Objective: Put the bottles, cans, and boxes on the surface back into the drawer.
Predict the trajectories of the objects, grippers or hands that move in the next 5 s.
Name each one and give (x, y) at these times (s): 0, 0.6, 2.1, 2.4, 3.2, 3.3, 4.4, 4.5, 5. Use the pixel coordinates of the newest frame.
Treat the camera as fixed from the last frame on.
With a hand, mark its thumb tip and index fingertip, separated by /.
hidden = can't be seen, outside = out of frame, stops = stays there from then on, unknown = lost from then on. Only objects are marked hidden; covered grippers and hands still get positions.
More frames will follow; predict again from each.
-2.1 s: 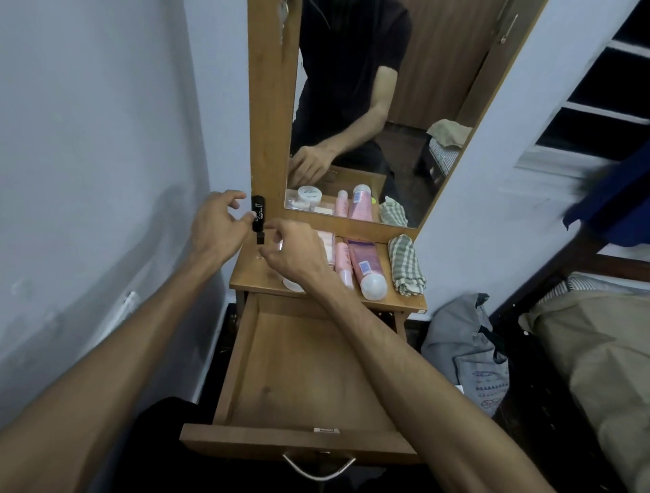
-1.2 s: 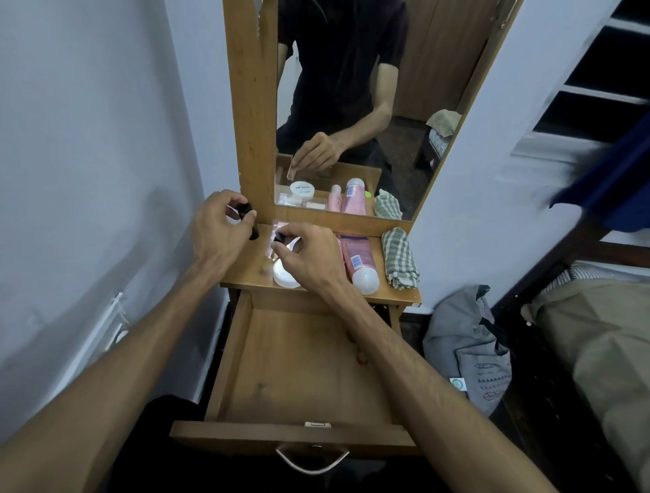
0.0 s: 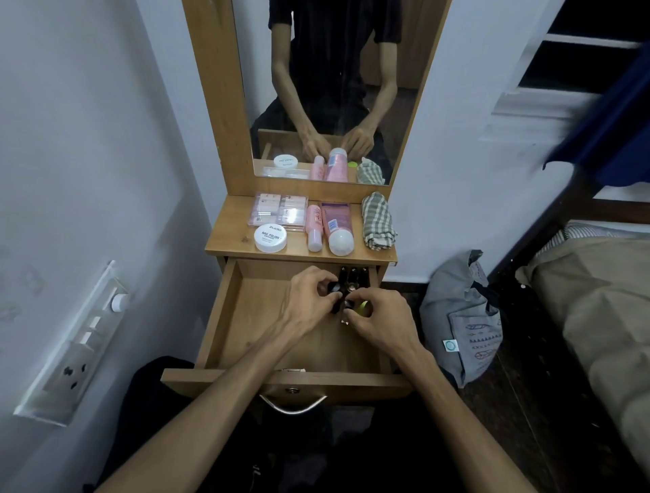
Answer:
clear pink plastic box: (279, 210) (279, 210) (279, 210) (279, 210) (265, 204) (264, 204) (231, 208) (231, 227) (253, 297)
left hand: (339, 296)/(336, 282) (341, 299)/(341, 285) (319, 302)/(322, 294) (280, 268)/(285, 267) (249, 211)/(247, 227) (254, 210)/(253, 227) (217, 220)/(215, 214) (215, 237)/(213, 232) (246, 307)/(247, 306)
right hand: (346, 309)/(346, 299) (344, 313)/(347, 300) (341, 320)/(351, 318) (328, 287)/(330, 288) (292, 206)/(299, 202) (289, 207)/(295, 202) (274, 217)/(282, 192) (275, 239)/(283, 211) (279, 317)/(299, 287)

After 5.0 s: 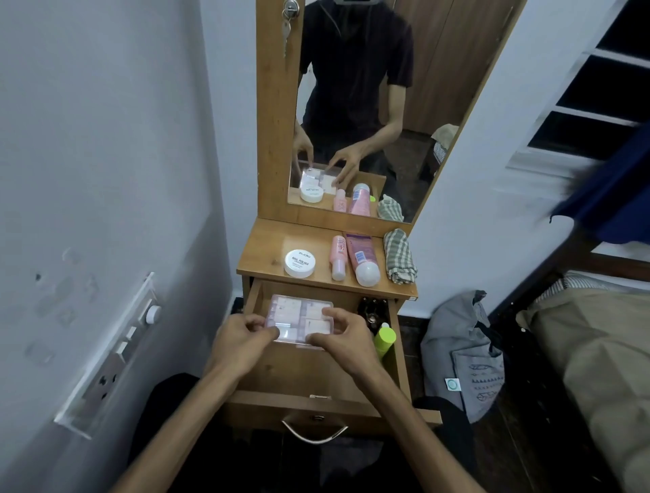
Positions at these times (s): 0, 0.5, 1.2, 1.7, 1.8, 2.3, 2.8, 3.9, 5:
clear pink plastic box: (301, 320) (294, 319) (275, 314) (275, 307) (294, 317) stops
small pink tube: (338, 257) (338, 257) (338, 257) (338, 257) (338, 257) (338, 257) (343, 250) (278, 270) (296, 350)
large pink tube: (364, 259) (364, 259) (364, 259) (364, 259) (364, 259) (364, 259) (367, 254) (351, 294) (288, 379)
left hand: (278, 329)/(278, 328) (302, 324)/(294, 317) (300, 326)/(298, 330) (294, 317)/(295, 309) (292, 309)/(296, 304) (329, 272)/(332, 274) (346, 254)/(330, 261) (243, 267)/(250, 269) (280, 348)/(284, 333)
right hand: (308, 341)/(325, 313) (293, 335)/(307, 317) (290, 329)/(298, 313) (294, 327)/(304, 311) (304, 320)/(308, 312) (359, 260)/(379, 254) (361, 264)/(378, 260) (370, 323)/(375, 299) (317, 386)/(313, 364)

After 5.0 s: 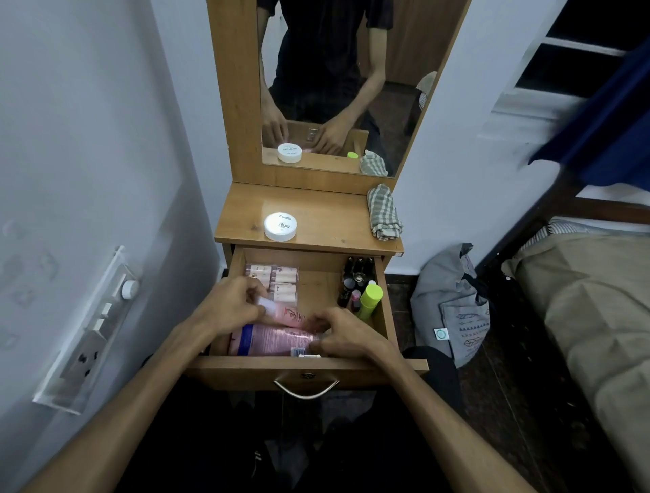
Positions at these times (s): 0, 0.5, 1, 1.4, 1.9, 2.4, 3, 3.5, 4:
large pink tube: (274, 341) (287, 339) stops
round white jar: (280, 226) (280, 226) (280, 226) (280, 224) (301, 244) (313, 288) (302, 290) (302, 298) (301, 298)
left hand: (267, 312)/(270, 298) (260, 316)/(266, 311) (261, 276)/(265, 268) (268, 231)/(263, 211) (284, 250)/(285, 238) (296, 291)/(303, 286) (299, 295)/(304, 286) (299, 298)/(305, 291) (299, 299)/(304, 292)
right hand: (307, 346)/(302, 326) (305, 333)/(306, 321) (307, 275)/(302, 269) (272, 234)/(286, 203) (289, 249)/(304, 226) (306, 294)/(317, 272) (302, 291)/(310, 276) (306, 296)/(312, 280) (306, 297)/(312, 282)

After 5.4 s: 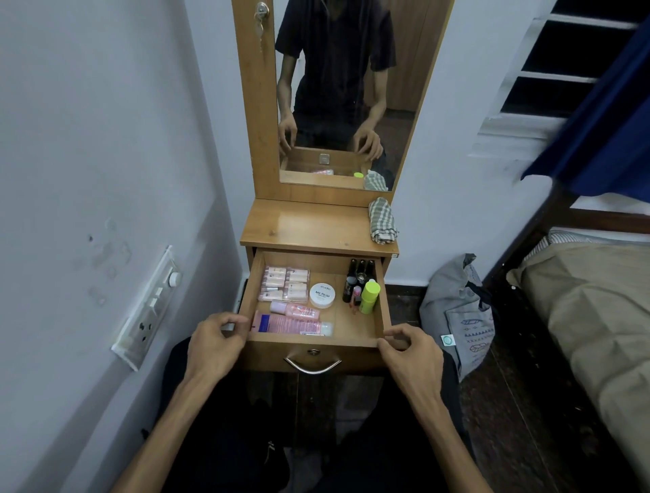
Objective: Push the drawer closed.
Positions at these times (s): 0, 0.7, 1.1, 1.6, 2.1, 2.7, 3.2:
wooden drawer with metal handle: (315, 308) (315, 308) (315, 308) (315, 290) (316, 278) (319, 275) (320, 265)
left hand: (247, 325)/(250, 321) (247, 334)/(232, 322) (249, 327)/(232, 320) (253, 309)/(236, 307) (259, 278)/(247, 281) (275, 240)/(276, 263) (282, 233)/(273, 241)
right hand: (380, 341)/(383, 335) (383, 338)/(403, 332) (381, 331)/(404, 326) (379, 312)/(400, 312) (378, 280)/(397, 286) (361, 250)/(366, 267) (347, 238)/(359, 247)

